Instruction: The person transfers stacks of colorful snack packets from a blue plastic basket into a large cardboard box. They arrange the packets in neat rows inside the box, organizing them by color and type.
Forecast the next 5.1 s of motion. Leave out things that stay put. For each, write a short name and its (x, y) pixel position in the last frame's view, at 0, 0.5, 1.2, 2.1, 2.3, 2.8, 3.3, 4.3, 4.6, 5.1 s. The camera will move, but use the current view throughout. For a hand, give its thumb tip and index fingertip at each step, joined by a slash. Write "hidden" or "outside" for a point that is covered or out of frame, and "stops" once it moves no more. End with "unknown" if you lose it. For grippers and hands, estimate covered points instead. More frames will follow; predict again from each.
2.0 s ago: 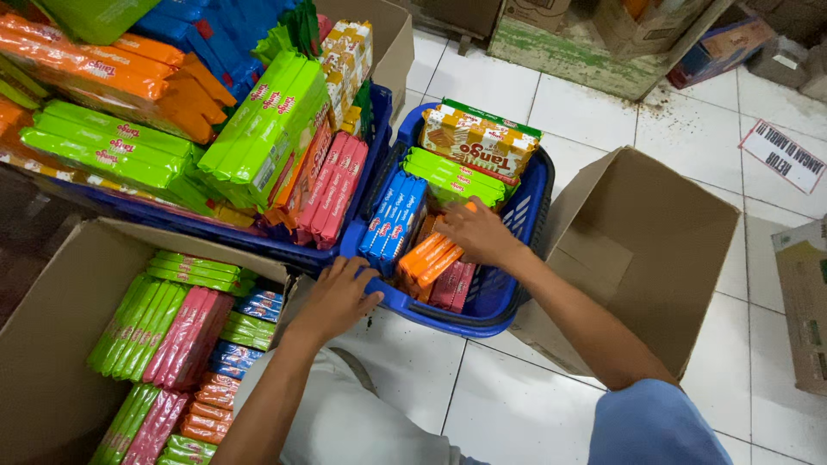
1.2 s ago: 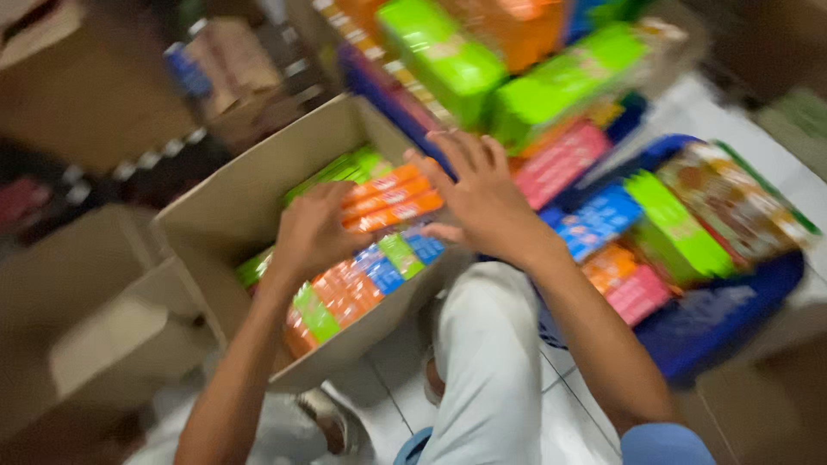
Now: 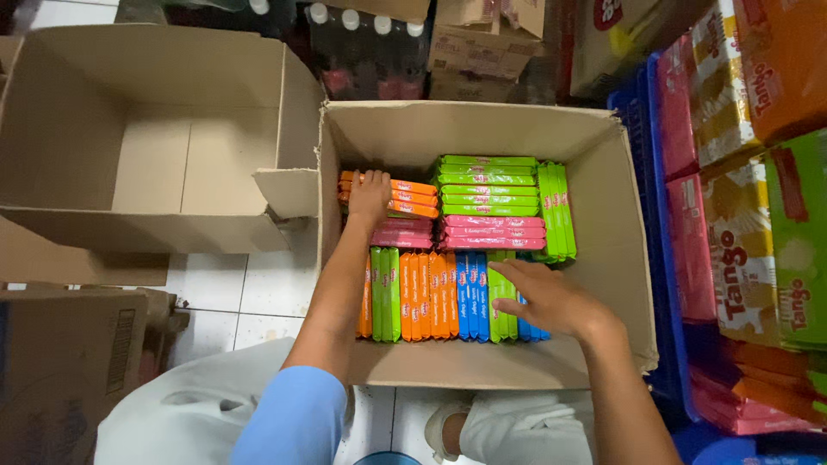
stack of blue wafer packets: outside outside outside outside outside outside (707, 427) (400, 233) (501, 252) (386, 237)
left hand: (388, 199)/(385, 184) (380, 214)/(385, 168) (521, 317)/(515, 317) outside outside outside (649, 445)/(754, 391) (395, 225)/(394, 214) (490, 255)/(516, 234) (398, 239)/(410, 224)
right hand: (492, 301)/(492, 268) (497, 307)/(492, 268) (559, 329)/(576, 345) outside outside outside outside/(766, 410) (518, 295)/(517, 265) (646, 386)/(647, 351) (527, 337)/(529, 307)

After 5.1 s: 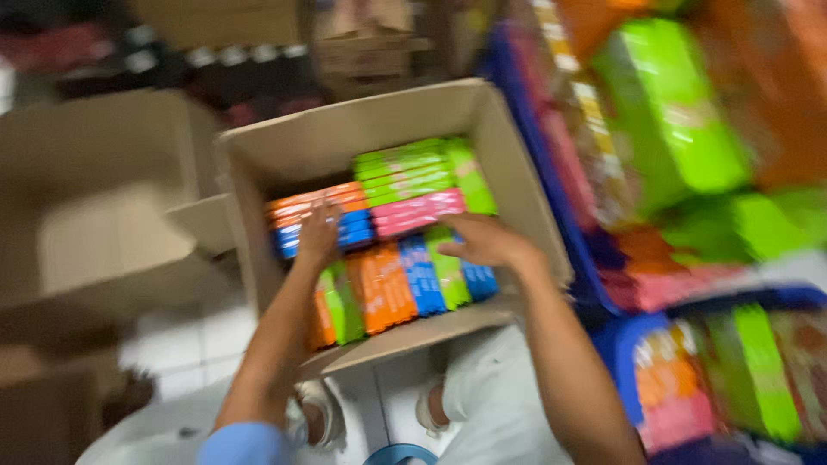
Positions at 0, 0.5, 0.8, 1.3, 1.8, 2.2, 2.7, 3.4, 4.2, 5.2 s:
stack of gold-white and dark green wafer packets: (801, 362) (801, 362) (801, 362) (801, 362) (813, 336) (820, 341) (817, 356) (386, 216) (358, 245) (340, 249)
left hand: (331, 221)/(338, 205) (515, 271)/(500, 267) (652, 352)/(643, 336) (628, 354)/(654, 327) (616, 349)/(642, 324) (617, 348)/(642, 326) (678, 358)/(669, 293) (392, 235)/(363, 182) (362, 277)/(375, 226) (306, 236)/(313, 220)
right hand: (437, 247)/(437, 227) (591, 298)/(596, 258) (708, 369)/(715, 359) (826, 375)/outside (782, 366)/outside (788, 375)/outside (773, 401)/outside (408, 242)/(420, 199) (417, 246)/(420, 222) (372, 270)/(351, 231)

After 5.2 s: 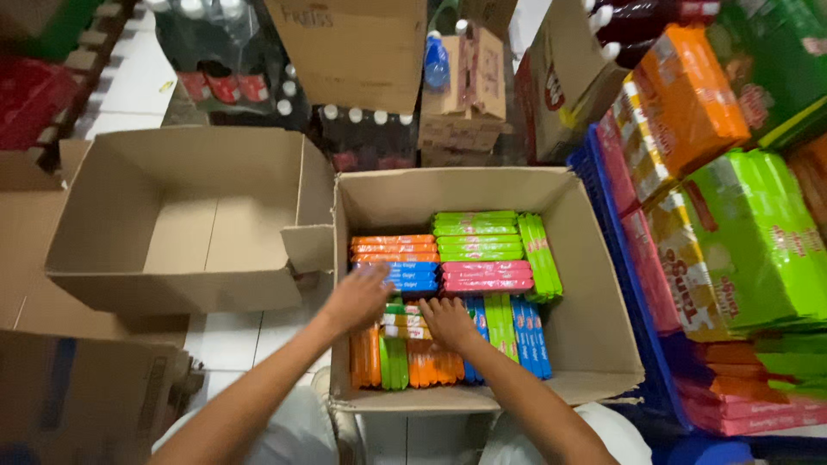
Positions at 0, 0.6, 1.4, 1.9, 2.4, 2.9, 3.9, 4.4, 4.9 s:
stack of gold-white and dark green wafer packets: (411, 320) (398, 333) (365, 332) (358, 334) (361, 325) (372, 332) (361, 332) stops
left hand: (383, 300)/(393, 286) (358, 315)/(344, 254) (348, 325)/(339, 257) (348, 321)/(339, 257) stops
right hand: (433, 346)/(421, 302) (409, 359)/(418, 322) (355, 350)/(387, 326) (366, 347)/(388, 332) (389, 239)/(391, 231) (397, 338)/(424, 320) (359, 350)/(379, 330) (366, 349)/(381, 332) (370, 352)/(381, 329)

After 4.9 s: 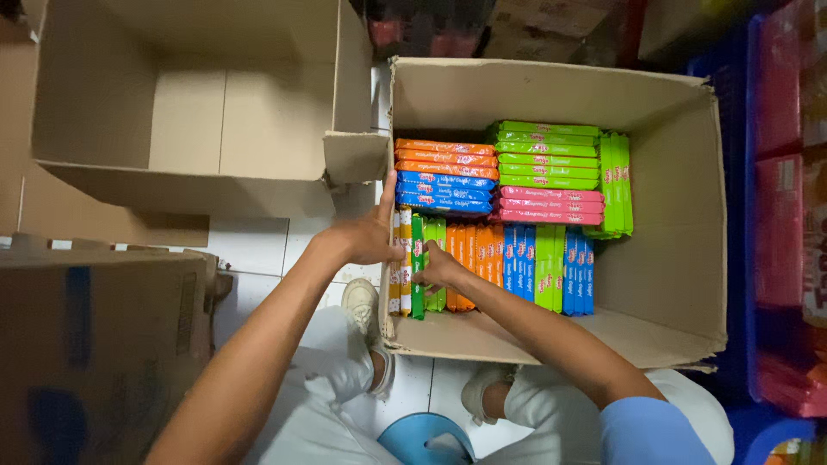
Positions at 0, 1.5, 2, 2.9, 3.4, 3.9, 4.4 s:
stack of gold-white and dark green wafer packets: (407, 264) (406, 263) (420, 278) stops
stack of lime green wafer packets: hidden hidden hidden outside outside outside (778, 415)
left hand: (405, 256)/(394, 175) (404, 257)/(393, 177) (408, 258)/(393, 180) outside outside outside (555, 294)/(547, 281)
right hand: (411, 280)/(422, 254) (404, 290)/(417, 262) (438, 290)/(452, 269) outside outside outside outside

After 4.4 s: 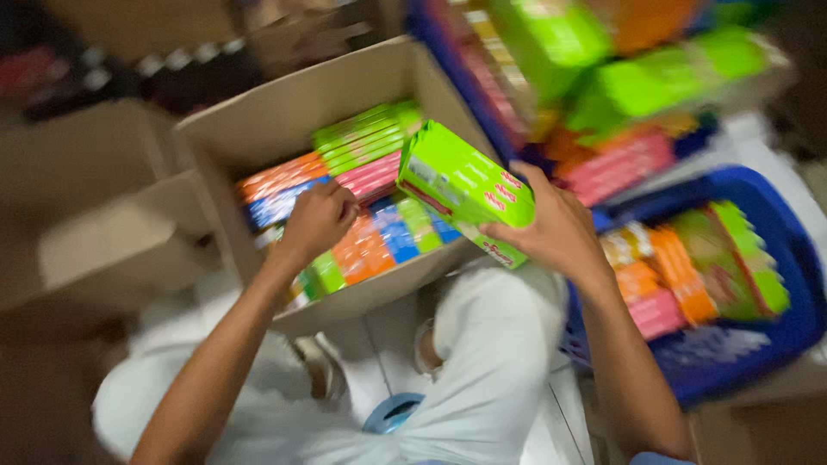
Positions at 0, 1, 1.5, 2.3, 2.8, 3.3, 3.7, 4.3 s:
stack of lime green wafer packets: (465, 191) (318, 243) (315, 253) (318, 246) stops
stack of lime green wafer packets with red edge: (734, 258) (734, 258) (734, 258) (734, 258) (734, 258) (722, 255) (730, 264) (529, 202)
left hand: (357, 209)/(351, 204) (259, 226)/(250, 209) (250, 223)/(246, 212) (360, 249)/(344, 250) (614, 284)/(621, 266) (589, 288)/(589, 274) (588, 289)/(588, 275) (368, 236)/(355, 238)
right hand: (485, 231)/(512, 166) (305, 257)/(344, 231) (318, 278)/(334, 254) (450, 214)/(468, 228) (750, 294)/(794, 286) (717, 289)/(775, 273) (725, 297)/(781, 281) (546, 206)/(541, 182)

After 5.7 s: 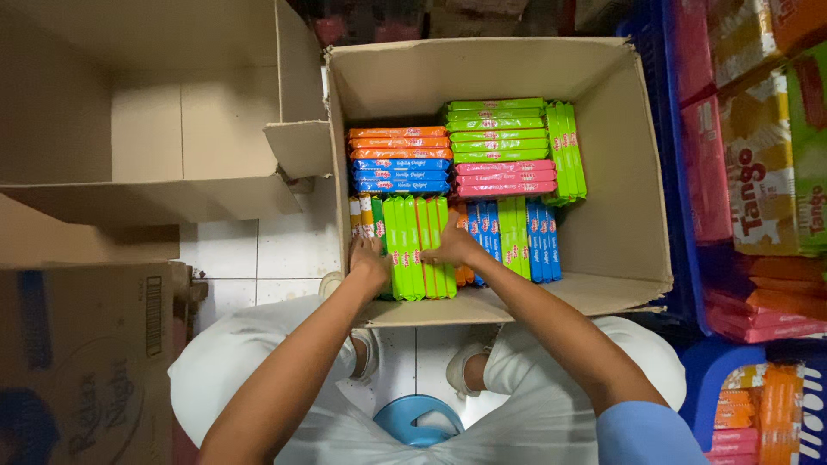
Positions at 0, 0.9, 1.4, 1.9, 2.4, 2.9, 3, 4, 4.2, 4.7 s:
stack of lime green wafer packets with red edge: (437, 247) (460, 271) stops
stack of gold-white wafer packets: (746, 377) (746, 377) (746, 377) (746, 377) (694, 379) (692, 360) (708, 366) (541, 246) (516, 254) (494, 269)
left hand: (385, 265)/(389, 258) (448, 285)/(443, 283) (755, 439)/(738, 427) (726, 431)/(739, 410) (714, 420)/(724, 398) (691, 396)/(696, 374) (682, 391)/(684, 364) (438, 268)/(429, 245) (435, 273)/(440, 242) (429, 270)/(432, 247)
right hand: (415, 262)/(447, 229) (561, 302)/(561, 306) (776, 464)/(789, 456) (753, 429)/(759, 405) (689, 408)/(706, 372) (705, 384)/(710, 355) (748, 403)/(747, 371) (538, 262)/(583, 230) (503, 256)/(547, 230) (472, 259)/(513, 227)

